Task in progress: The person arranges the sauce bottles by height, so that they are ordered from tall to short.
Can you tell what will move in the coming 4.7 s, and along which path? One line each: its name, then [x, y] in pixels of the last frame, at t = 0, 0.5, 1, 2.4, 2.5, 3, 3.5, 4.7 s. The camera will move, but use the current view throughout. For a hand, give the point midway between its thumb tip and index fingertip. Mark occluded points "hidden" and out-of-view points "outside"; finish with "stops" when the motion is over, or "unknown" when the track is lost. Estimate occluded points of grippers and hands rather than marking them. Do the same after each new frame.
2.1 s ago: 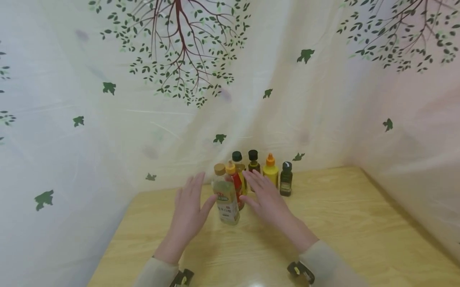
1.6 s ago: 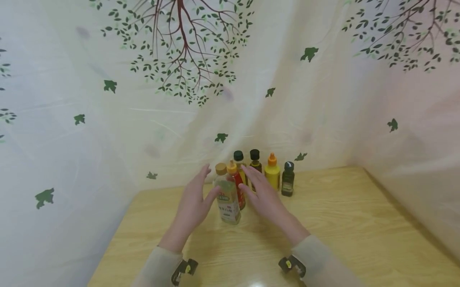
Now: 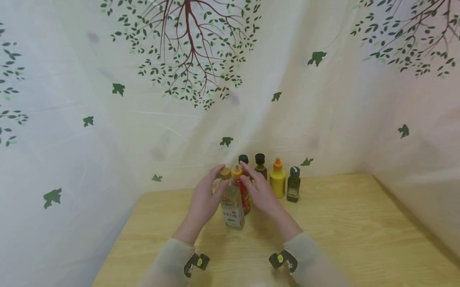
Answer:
clear bottle with gold cap: [231, 201] [230, 201] [222, 204] [183, 195] stops
left hand: [227, 172] [227, 173] [218, 176] [175, 167] [174, 167] [172, 167] [172, 168] [171, 172]

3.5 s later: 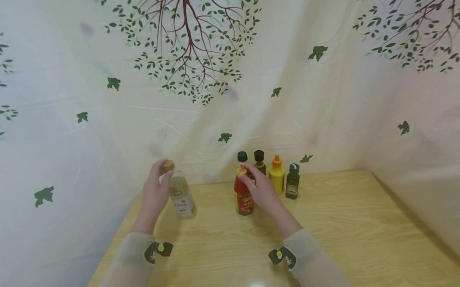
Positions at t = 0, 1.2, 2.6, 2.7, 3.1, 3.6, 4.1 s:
red sauce squeeze bottle: [244, 194] [243, 193] [240, 195] [240, 196] [231, 192] [215, 191] [205, 194]
right hand: [241, 169] [241, 168] [237, 172] [236, 172] [228, 167] [211, 167] [197, 171]

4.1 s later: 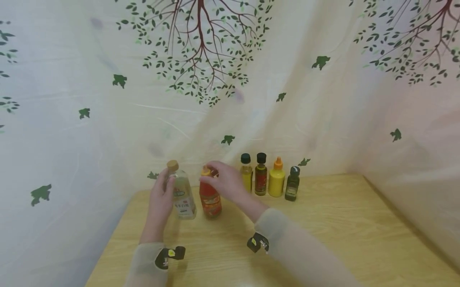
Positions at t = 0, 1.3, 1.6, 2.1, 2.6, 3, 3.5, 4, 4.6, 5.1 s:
right hand: [202, 172] [194, 176] [194, 176] [195, 176] [204, 173] [217, 171] [239, 161] [247, 154] [244, 155] [241, 157]

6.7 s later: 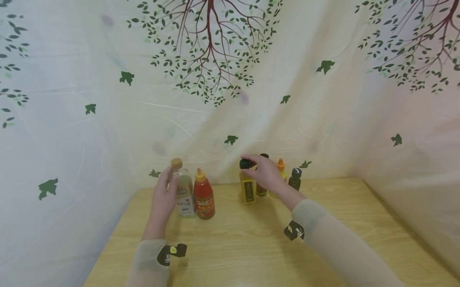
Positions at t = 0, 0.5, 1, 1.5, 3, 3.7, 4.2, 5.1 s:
yellow oil bottle with green cap: [248, 183] [239, 188] [231, 192] [223, 194] [220, 196] stops
right hand: [243, 164] [235, 167] [226, 171] [219, 174] [215, 177] [215, 176] [223, 168] [252, 150]

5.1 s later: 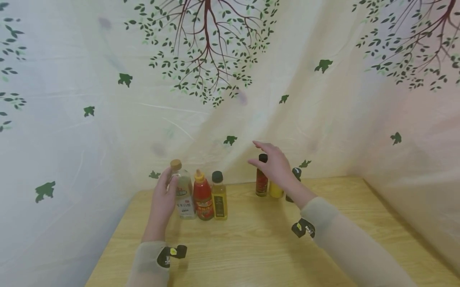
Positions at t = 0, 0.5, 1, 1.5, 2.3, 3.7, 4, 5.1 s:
dark bottle with red label and black cap: [262, 178] [262, 178] [262, 178] [261, 176] [261, 176] [253, 183] [247, 188] [233, 198]
right hand: [251, 151] [257, 150] [259, 154] [260, 158] [261, 159] [252, 165] [245, 168] [229, 180]

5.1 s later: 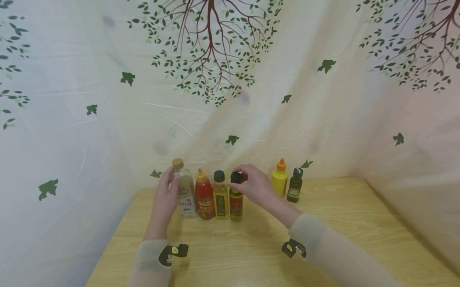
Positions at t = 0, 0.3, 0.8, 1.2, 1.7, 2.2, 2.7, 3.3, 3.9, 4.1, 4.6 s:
right hand: [231, 180] [230, 180] [229, 182] [229, 182] [229, 181] [234, 176] [254, 164] [272, 156] [279, 160] stops

